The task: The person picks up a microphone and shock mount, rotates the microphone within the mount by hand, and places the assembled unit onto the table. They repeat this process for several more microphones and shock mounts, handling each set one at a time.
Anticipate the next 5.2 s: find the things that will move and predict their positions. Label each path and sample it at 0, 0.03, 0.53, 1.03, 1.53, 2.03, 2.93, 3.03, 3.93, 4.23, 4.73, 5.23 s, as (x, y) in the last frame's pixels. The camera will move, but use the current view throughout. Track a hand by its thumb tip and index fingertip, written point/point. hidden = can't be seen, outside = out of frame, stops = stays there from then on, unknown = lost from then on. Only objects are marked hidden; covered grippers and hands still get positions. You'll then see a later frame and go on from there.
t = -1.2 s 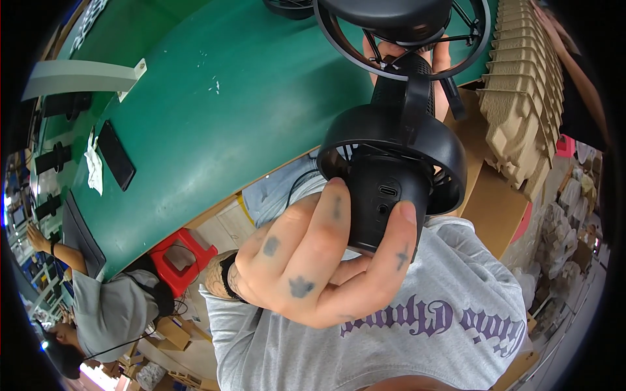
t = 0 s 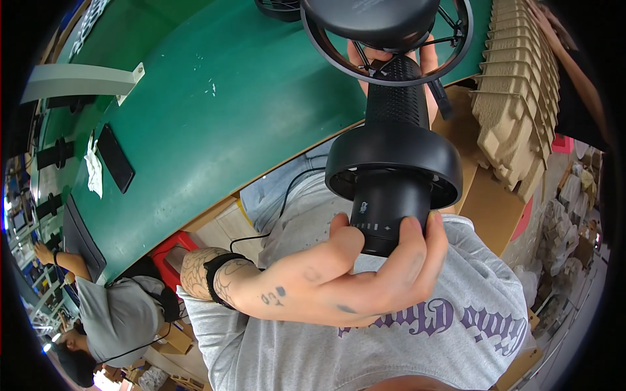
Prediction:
black microphone in shock mount: (394, 156) (394, 154) (420, 132) (464, 67) (455, 49) outside outside stops
black microphone in shock mount: (381, 24) (379, 23) (409, 30) (434, 12) outside stops
black microphone in shock mount: hidden hidden hidden hidden hidden hidden outside outside (299, 93) (300, 123) (338, 133) (358, 144)
left hand: (394, 243)/(398, 232) (394, 240)/(399, 230) (373, 205)/(410, 216) (284, 127)/(317, 111) (286, 116)/(317, 98) (265, 110)/(290, 90) (240, 128)/(227, 104) (240, 127)/(229, 103) (288, 116)/(202, 56) (318, 165)/(211, 124) (331, 195)/(357, 191) (363, 228)/(402, 231)
right hand: (428, 37)/(384, 29) (428, 36)/(384, 30) (495, 43)/(461, 3) (445, 18)/outside outside outside unknown

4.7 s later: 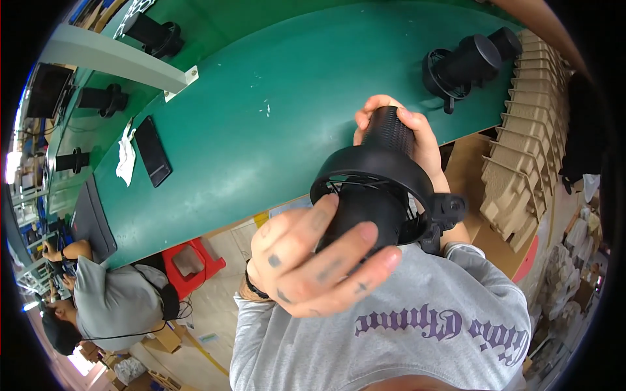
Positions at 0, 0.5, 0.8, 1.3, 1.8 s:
black microphone in shock mount: (377, 186) (392, 198) (395, 199) (390, 196) (392, 98)
left hand: (372, 243)/(396, 247) (390, 269)/(418, 274) (397, 279)/(414, 277) (383, 288)/(399, 274) (294, 139)/(307, 124)
right hand: (403, 107)/(365, 105) (415, 107)/(380, 103) (416, 108)/(381, 104) (408, 106)/(366, 106) (409, 100)/(430, 66)

